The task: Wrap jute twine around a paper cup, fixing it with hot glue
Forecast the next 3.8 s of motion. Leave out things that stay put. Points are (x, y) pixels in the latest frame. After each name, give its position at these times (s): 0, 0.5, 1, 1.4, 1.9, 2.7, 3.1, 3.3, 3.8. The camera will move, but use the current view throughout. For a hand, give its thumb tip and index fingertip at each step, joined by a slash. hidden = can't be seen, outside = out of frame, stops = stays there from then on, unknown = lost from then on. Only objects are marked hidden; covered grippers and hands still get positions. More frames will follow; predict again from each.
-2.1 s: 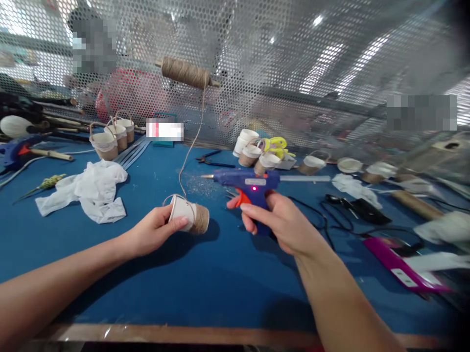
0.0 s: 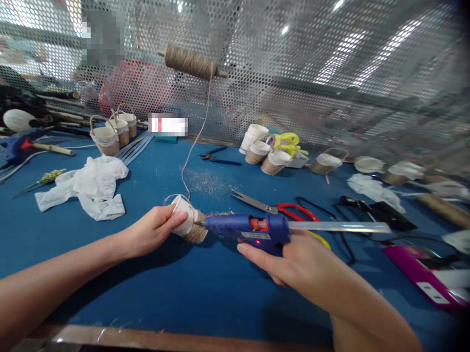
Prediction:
blue hot glue gun: (253, 229) (254, 228) (254, 230) (254, 219) (255, 229) (254, 217) (251, 215) (255, 220) (253, 231)
right hand: (238, 244)/(235, 245) (238, 243)/(260, 263) (238, 247)/(257, 264) (238, 236)/(276, 262) (237, 246)/(250, 257) (238, 233)/(263, 255) (239, 233)/(268, 257) (238, 237)/(257, 254) (238, 247)/(245, 255)

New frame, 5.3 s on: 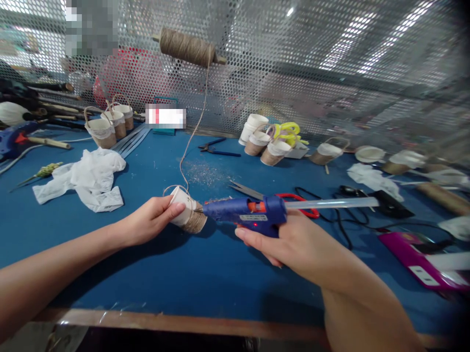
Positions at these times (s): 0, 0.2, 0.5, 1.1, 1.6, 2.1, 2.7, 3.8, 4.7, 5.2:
twine-wrapped paper cup: (189, 211) (187, 211) (188, 213) (191, 206) (193, 209) (194, 211) (189, 204) (196, 218) (199, 228) (196, 225)
blue hot glue gun: (251, 213) (250, 218) (251, 207) (277, 197) (268, 200) (264, 200) (266, 187) (253, 177) stops
jute twine strand: (184, 154) (184, 153) (184, 154) (186, 150) (187, 152) (187, 153) (186, 152) (184, 150) (181, 162) (187, 165)
left hand: (184, 205)/(186, 221) (186, 203)/(192, 215) (186, 207)/(193, 218) (184, 210)/(188, 218) (184, 215)/(187, 224) (185, 216)/(188, 227) (184, 202)/(188, 210) (194, 224)/(194, 230) (189, 214)/(202, 228) (194, 207)/(200, 226)
right hand: (234, 230)/(255, 245) (232, 233)/(252, 249) (236, 223)/(254, 240) (250, 216)/(253, 223) (247, 218)/(247, 231) (247, 217)/(249, 231) (252, 203)/(245, 212) (207, 174)/(202, 189) (204, 190)/(211, 195) (220, 192)/(229, 200)

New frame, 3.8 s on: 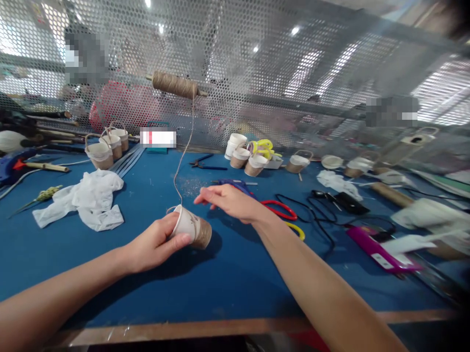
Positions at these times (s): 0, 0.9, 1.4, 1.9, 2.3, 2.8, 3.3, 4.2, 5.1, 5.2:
twine-wrapped paper cup: (192, 229) (196, 237) (193, 235) (197, 240) (198, 240) (198, 239) (181, 213) (190, 209) (188, 204) (187, 204)
jute twine strand: (178, 169) (178, 180) (183, 182) (189, 186) (189, 186) (188, 186) (189, 177) (190, 171) (189, 165) (190, 166)
left hand: (191, 234)/(191, 240) (186, 224)/(198, 237) (190, 218)/(196, 236) (189, 230)/(190, 248) (189, 232)/(200, 243) (187, 232)/(201, 239) (176, 198)/(188, 206) (174, 208)/(185, 208) (170, 197)/(165, 205) (170, 197)/(163, 205)
right hand: (199, 188)/(195, 202) (198, 202)/(204, 206) (211, 203)/(219, 210) (207, 200)/(216, 208) (202, 202)/(211, 211) (197, 208)/(207, 215) (205, 196)/(205, 195) (204, 199)/(198, 200) (198, 209)/(201, 193) (198, 211)/(203, 193)

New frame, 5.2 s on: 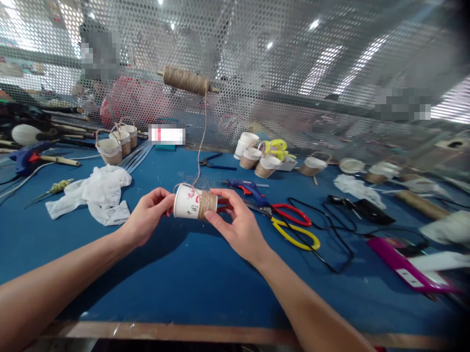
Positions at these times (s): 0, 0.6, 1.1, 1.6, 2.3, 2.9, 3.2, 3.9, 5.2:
twine-wrapped paper cup: (195, 203) (196, 209) (198, 212) (198, 209) (198, 207) (192, 214) (191, 217) (194, 227) (190, 223)
left hand: (177, 195)/(171, 203) (179, 198)/(174, 205) (184, 203)/(179, 210) (183, 200)/(178, 214) (177, 195)/(169, 214) (196, 231)/(195, 207) (197, 231)/(193, 212) (198, 228)/(195, 224) (192, 212)/(192, 221)
right hand: (206, 211)/(212, 193) (207, 219)/(211, 199) (210, 222)/(213, 200) (210, 220)/(213, 200) (209, 218)/(214, 199) (200, 227)/(207, 207) (209, 214)/(199, 208) (194, 203)/(184, 212) (243, 202)/(242, 202)

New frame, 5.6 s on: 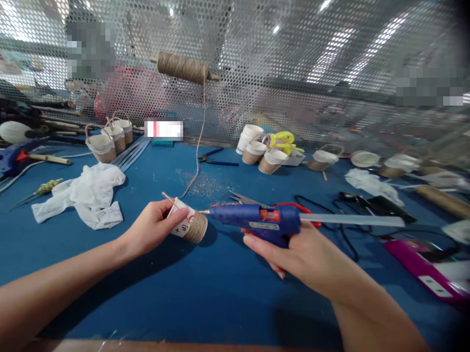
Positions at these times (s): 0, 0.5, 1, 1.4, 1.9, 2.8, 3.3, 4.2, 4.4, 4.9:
blue hot glue gun: (261, 221) (253, 224) (249, 227) (248, 230) (250, 228) (250, 226) (251, 226) (256, 218) (260, 216) (264, 220)
left hand: (191, 209)/(190, 220) (193, 204)/(191, 217) (193, 205)/(192, 216) (194, 206)/(191, 219) (193, 208)/(191, 219) (192, 210)/(193, 219) (192, 212)/(195, 220) (191, 218)/(196, 223) stops
right hand: (243, 238)/(268, 261) (238, 242)/(248, 260) (235, 242)/(239, 252) (235, 248)/(235, 246) (240, 238)/(239, 243) (237, 239)/(234, 236) (238, 243)/(237, 244) (242, 237)/(265, 259) (244, 234)/(261, 256) (246, 237)/(266, 260)

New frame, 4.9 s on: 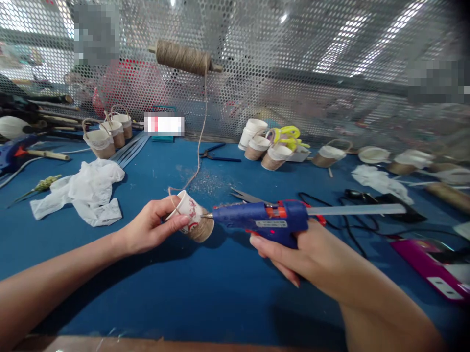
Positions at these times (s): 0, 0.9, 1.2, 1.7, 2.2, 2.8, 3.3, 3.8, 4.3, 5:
twine-wrapped paper cup: (195, 218) (190, 213) (195, 216) (195, 218) (189, 215) (192, 213) (197, 214) (198, 218) (198, 231) (199, 228)
blue hot glue gun: (267, 219) (258, 228) (269, 218) (269, 215) (260, 234) (270, 226) (265, 193) (249, 178) (250, 186) (250, 186)
jute twine strand: (198, 161) (197, 160) (198, 160) (198, 160) (197, 160) (198, 159) (194, 157) (193, 154) (192, 157) (194, 170)
left hand: (188, 217)/(193, 222) (190, 209)/(198, 212) (188, 217)/(195, 220) (186, 219)/(192, 225) (190, 205)/(195, 214) (188, 213)/(194, 217) (187, 217)/(191, 222) (192, 221)/(194, 226) (196, 228)/(191, 236) (198, 221)/(199, 229)
right hand: (248, 236)/(269, 259) (240, 242)/(244, 245) (247, 235)/(272, 260) (247, 234)/(265, 257) (245, 247)/(245, 248) (248, 240)/(258, 255) (249, 209)/(248, 214) (247, 178)/(248, 177) (168, 219)/(174, 208) (213, 196)/(220, 200)

